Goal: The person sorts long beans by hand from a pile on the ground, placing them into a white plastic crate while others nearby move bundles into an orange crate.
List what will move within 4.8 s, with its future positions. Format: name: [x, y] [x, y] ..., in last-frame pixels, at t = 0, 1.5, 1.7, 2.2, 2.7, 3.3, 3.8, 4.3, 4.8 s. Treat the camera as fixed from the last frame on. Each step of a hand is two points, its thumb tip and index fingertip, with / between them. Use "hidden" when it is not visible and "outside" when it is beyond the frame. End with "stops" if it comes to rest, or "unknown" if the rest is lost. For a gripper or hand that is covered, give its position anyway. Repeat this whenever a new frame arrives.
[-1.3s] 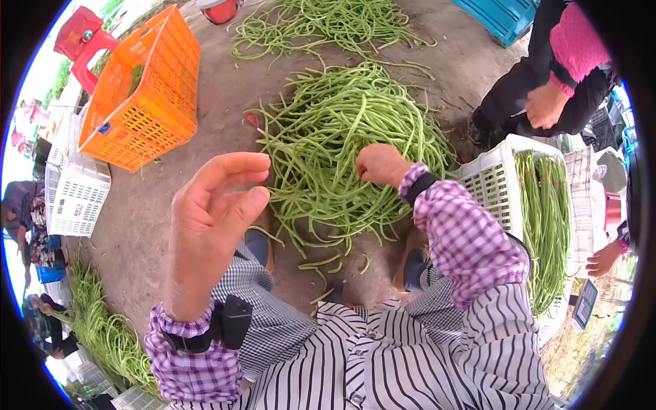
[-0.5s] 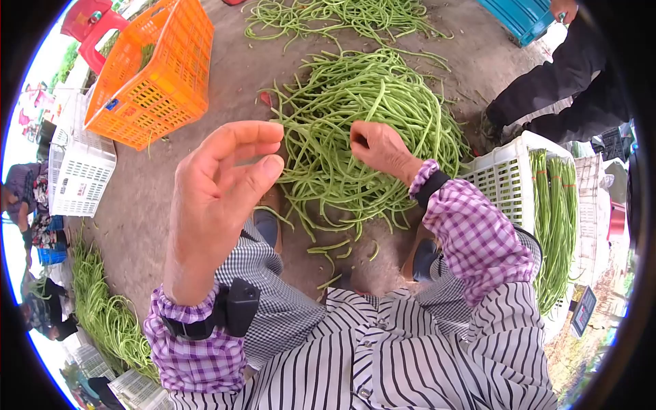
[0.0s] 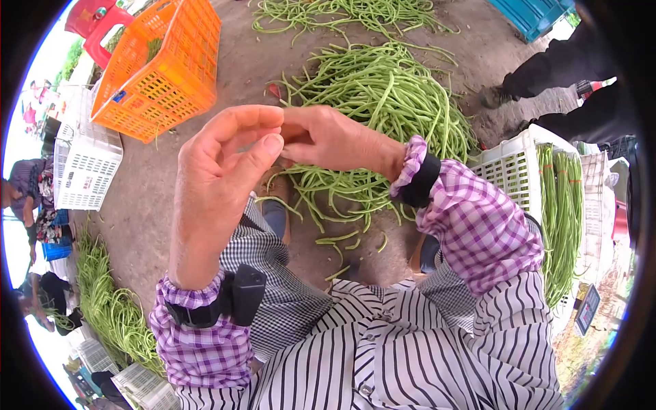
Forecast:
right hand: [299, 153]/[291, 142] [421, 126]/[418, 117] [337, 166]/[337, 159] [302, 228]/[294, 219] [377, 97]/[373, 89] [446, 124]/[445, 120] [449, 129]/[448, 124] [457, 142]/[451, 135] [490, 117]/[490, 113]

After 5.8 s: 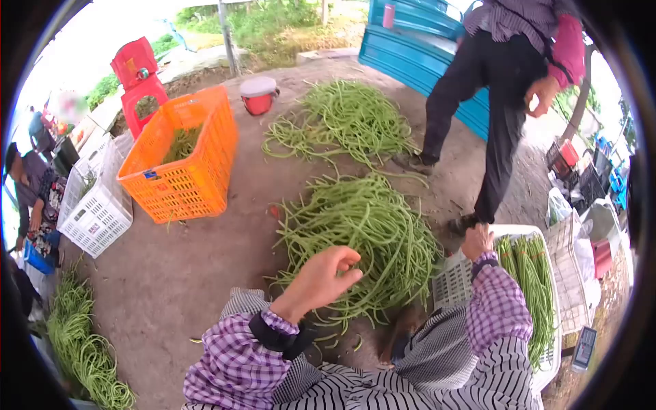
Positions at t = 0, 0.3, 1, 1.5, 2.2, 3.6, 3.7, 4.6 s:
left hand: [359, 274]/[354, 259] [346, 277]/[344, 261] [287, 260]/[286, 237] [308, 293]/[307, 268] [294, 284]/[284, 249] [251, 255]/[250, 232] [303, 326]/[314, 294] [299, 294]/[299, 279]
right hand: [465, 242]/[467, 235] [412, 241]/[422, 213] [387, 258]/[389, 233] [397, 258]/[396, 240] [398, 257]/[398, 241] [369, 256]/[363, 241] [390, 250]/[389, 237] [410, 247]/[409, 239]

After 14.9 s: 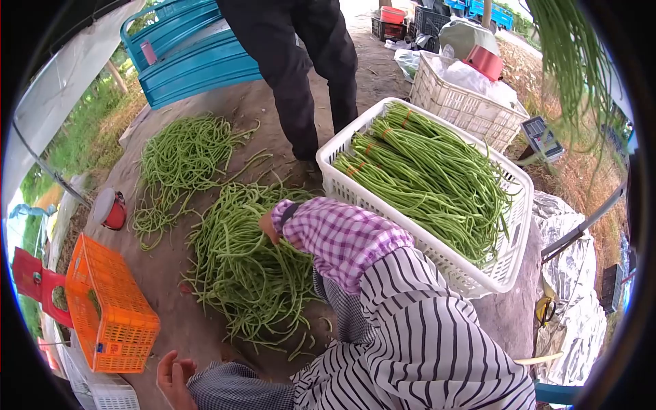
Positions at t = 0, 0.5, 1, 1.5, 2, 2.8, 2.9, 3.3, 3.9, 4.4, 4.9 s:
right hand: [276, 245]/[277, 236] [275, 245]/[277, 236] [276, 241]/[280, 233] [277, 244]/[280, 234] [279, 244]/[278, 235] [277, 242]/[281, 234] [277, 242]/[281, 234] [274, 240]/[260, 224] [466, 188]/[465, 183] [471, 196]/[464, 188] [467, 196]/[463, 191]

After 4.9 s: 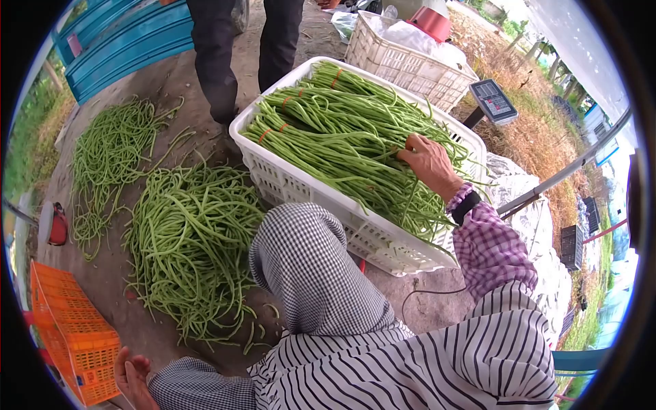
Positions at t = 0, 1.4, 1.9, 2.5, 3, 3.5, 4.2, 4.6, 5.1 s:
right hand: [410, 161]/[405, 156] [422, 155]/[420, 148] [374, 179]/[369, 169] [374, 195]/[376, 183] [371, 194]/[372, 185] [380, 187]/[385, 182] [390, 227]/[387, 221] [391, 180]/[389, 173] [397, 150]/[399, 146]

